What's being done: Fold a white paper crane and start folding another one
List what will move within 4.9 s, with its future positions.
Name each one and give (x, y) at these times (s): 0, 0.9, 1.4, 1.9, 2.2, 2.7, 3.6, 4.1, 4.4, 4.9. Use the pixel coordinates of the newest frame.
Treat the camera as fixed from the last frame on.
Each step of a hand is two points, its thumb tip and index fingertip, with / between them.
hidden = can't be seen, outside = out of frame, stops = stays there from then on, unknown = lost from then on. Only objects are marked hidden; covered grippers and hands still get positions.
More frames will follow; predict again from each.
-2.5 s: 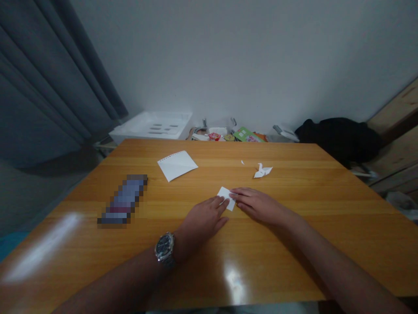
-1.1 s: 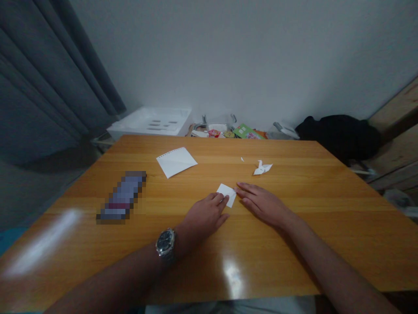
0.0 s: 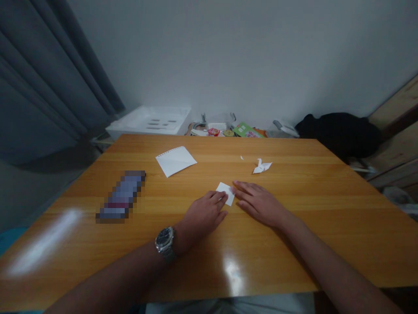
right hand: (240, 203)/(231, 190) (236, 208)/(228, 190) (236, 208)/(228, 190) (236, 208)/(228, 191) (236, 208)/(228, 191) (235, 209)/(227, 192) (240, 202)/(232, 189) (235, 220)/(226, 203) (235, 219)/(226, 202) (235, 215)/(226, 200)

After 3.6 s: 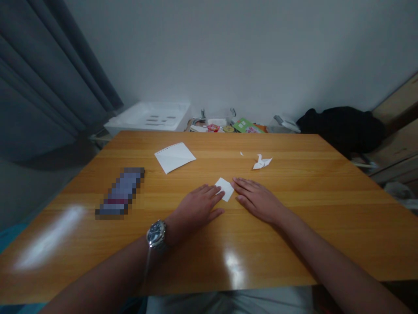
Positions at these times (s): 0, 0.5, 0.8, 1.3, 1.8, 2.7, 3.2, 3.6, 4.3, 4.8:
left hand: (224, 211)/(224, 194) (222, 205)/(222, 188) (222, 207)/(224, 192) (219, 207)/(223, 190) (220, 210)/(222, 191) (222, 211)/(222, 190) (222, 210)/(225, 192) (223, 207)/(225, 195) (222, 203)/(224, 193) (222, 200)/(224, 195)
right hand: (239, 198)/(231, 185) (233, 216)/(225, 199) (234, 214)/(225, 198) (234, 211)/(225, 196) (233, 212)/(225, 196) (232, 216)/(223, 201) (233, 214)/(225, 197) (235, 205)/(228, 196) (233, 203)/(229, 200) (233, 201)/(229, 196)

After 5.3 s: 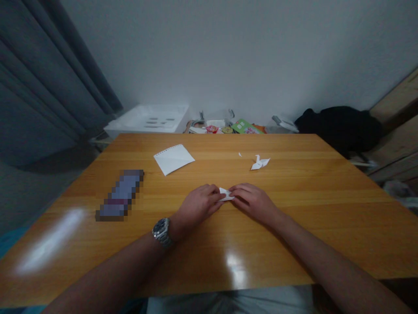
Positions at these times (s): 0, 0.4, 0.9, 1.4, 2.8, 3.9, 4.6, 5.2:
left hand: (223, 203)/(225, 198) (221, 198)/(221, 193) (222, 201)/(225, 193) (225, 209)/(226, 196) (223, 204)/(224, 197) (226, 224)/(231, 212) (228, 224)/(235, 208) (228, 227)/(234, 210)
right hand: (233, 199)/(228, 198) (234, 196)/(234, 193) (238, 191)/(234, 188) (236, 196)/(230, 189) (234, 198)/(227, 194) (238, 192)/(234, 194) (233, 188)/(235, 190) (232, 188)/(236, 189)

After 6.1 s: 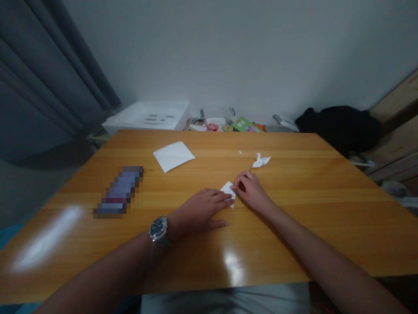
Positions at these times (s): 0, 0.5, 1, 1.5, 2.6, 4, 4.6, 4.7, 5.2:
left hand: (230, 226)/(235, 203) (231, 224)/(236, 203) (230, 221)/(235, 204) (230, 220)/(236, 204) (228, 225)/(236, 209) (229, 217)/(235, 197) (221, 202)/(223, 190) (221, 201)/(223, 191) (224, 204)/(223, 191)
right hand: (233, 186)/(236, 187) (234, 189)/(237, 188) (234, 190)/(236, 187) (237, 184)/(237, 185) (234, 189)/(239, 189) (235, 190)/(230, 187) (236, 193)/(227, 191) (234, 195)/(227, 192) (231, 197)/(226, 197)

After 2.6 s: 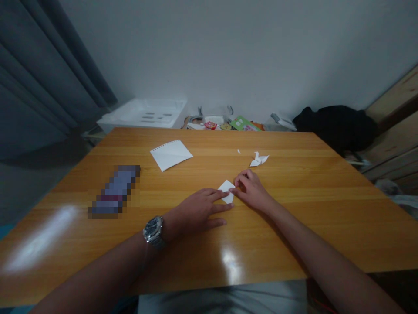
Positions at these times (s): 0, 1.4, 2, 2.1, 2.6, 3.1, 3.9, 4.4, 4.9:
left hand: (226, 224)/(234, 208) (227, 215)/(232, 195) (218, 201)/(221, 189) (218, 200)/(221, 189) (221, 203)/(220, 190) (220, 190)/(218, 189) (223, 193)/(225, 188) (221, 199)/(226, 190) (218, 198)/(225, 190)
right hand: (232, 188)/(237, 187) (232, 188)/(228, 186) (233, 192)/(225, 190) (231, 194)/(224, 190) (229, 195)/(224, 196) (228, 193)/(224, 194) (231, 190)/(226, 192) (232, 189)/(227, 189) (239, 192)/(232, 189)

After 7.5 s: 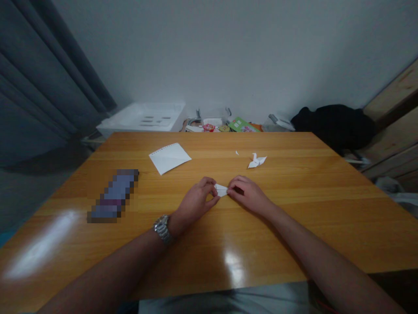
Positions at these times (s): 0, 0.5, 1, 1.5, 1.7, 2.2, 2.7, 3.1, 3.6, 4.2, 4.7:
left hand: (218, 197)/(217, 198) (217, 194)/(216, 198) (218, 196)/(215, 198) (216, 196)/(214, 199) (216, 197)/(216, 191) (219, 201)/(221, 195) (214, 202)/(221, 195) (220, 209)/(225, 195) (220, 209)/(221, 190) stops
right hand: (228, 191)/(230, 193) (227, 191)/(226, 192) (226, 191)/(226, 192) (225, 191)/(226, 192) (225, 191)/(226, 192) (226, 189)/(225, 190) (227, 190)/(227, 192) (226, 189)/(227, 191) (227, 200)/(220, 187) (232, 195)/(223, 186) (235, 190)/(227, 179)

